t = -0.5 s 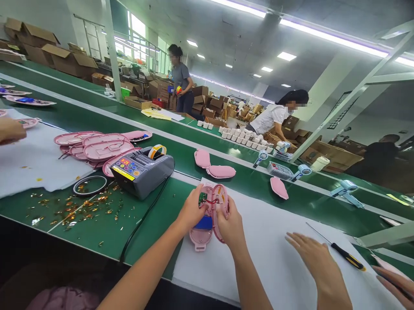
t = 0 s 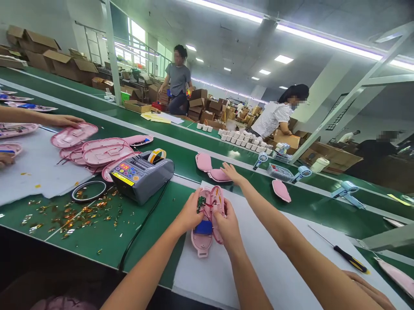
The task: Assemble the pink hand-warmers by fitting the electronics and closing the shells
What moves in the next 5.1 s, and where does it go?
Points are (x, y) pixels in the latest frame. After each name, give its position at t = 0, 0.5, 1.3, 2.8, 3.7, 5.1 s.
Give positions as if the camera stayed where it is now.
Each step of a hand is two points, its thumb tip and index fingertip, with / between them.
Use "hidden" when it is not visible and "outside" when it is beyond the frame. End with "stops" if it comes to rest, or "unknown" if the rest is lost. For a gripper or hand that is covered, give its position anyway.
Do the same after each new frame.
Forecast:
pink hand-warmer shell with electronics: (208, 220) (207, 220) (213, 226) (217, 232) (214, 232) (221, 228)
left hand: (201, 213)/(207, 192) (204, 211)/(205, 190) (205, 213)/(215, 195) (219, 200)/(224, 200) (210, 223)/(212, 204) (236, 239)/(228, 204)

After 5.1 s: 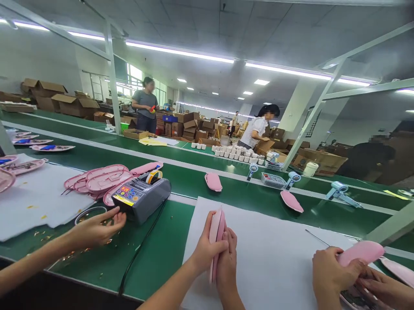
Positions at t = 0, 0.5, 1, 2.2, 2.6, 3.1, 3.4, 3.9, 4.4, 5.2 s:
pink hand-warmer shell with electronics: (217, 239) (217, 242) (218, 246) (209, 278) (218, 243) (215, 232) (217, 233) stops

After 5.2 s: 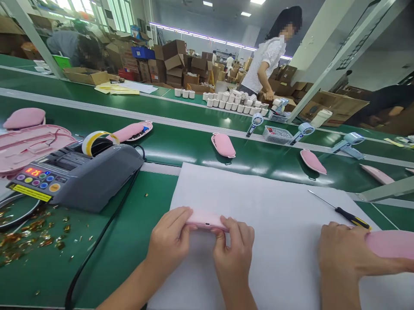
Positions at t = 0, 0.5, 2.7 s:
pink hand-warmer shell with electronics: (206, 221) (207, 211) (199, 172)
left hand: (187, 220)/(195, 214) (187, 203)/(187, 199) (184, 161)/(190, 168)
right hand: (223, 227)/(219, 220) (229, 216)/(227, 212) (193, 196)/(207, 171)

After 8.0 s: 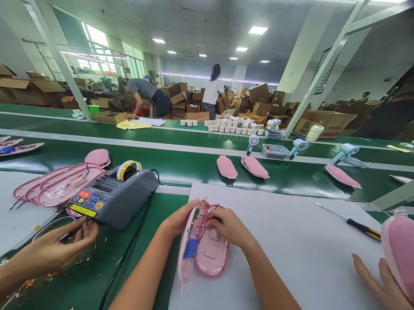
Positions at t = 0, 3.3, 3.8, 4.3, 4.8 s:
pink hand-warmer shell with electronics: (203, 242) (209, 236) (208, 238) (201, 243) (201, 238)

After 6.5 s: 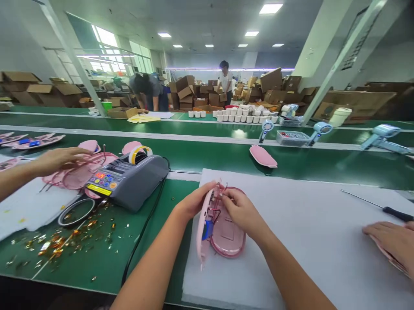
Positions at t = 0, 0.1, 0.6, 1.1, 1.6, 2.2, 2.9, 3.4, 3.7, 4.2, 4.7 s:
pink hand-warmer shell with electronics: (220, 224) (221, 223) (223, 224) (224, 226) (228, 225) (230, 228) (227, 228) (227, 229) (227, 230) (228, 225) (209, 203)
left hand: (218, 181)/(224, 190) (219, 181)/(225, 189) (223, 182)/(230, 192) (228, 185)/(236, 204) (231, 184)/(240, 195) (229, 186)/(237, 197) (227, 186)/(232, 195) (228, 186)/(232, 194) (229, 186)/(233, 195) (229, 185)/(227, 192) (192, 179)/(201, 170)
right hand: (222, 195)/(220, 203) (222, 197)/(224, 207) (223, 200)/(226, 208) (233, 196)/(235, 204) (234, 188)/(231, 189) (234, 192)/(234, 191) (231, 209)/(233, 209) (230, 210)/(234, 212) (229, 209)/(234, 214) (227, 206)/(225, 209) (210, 206)/(212, 194)

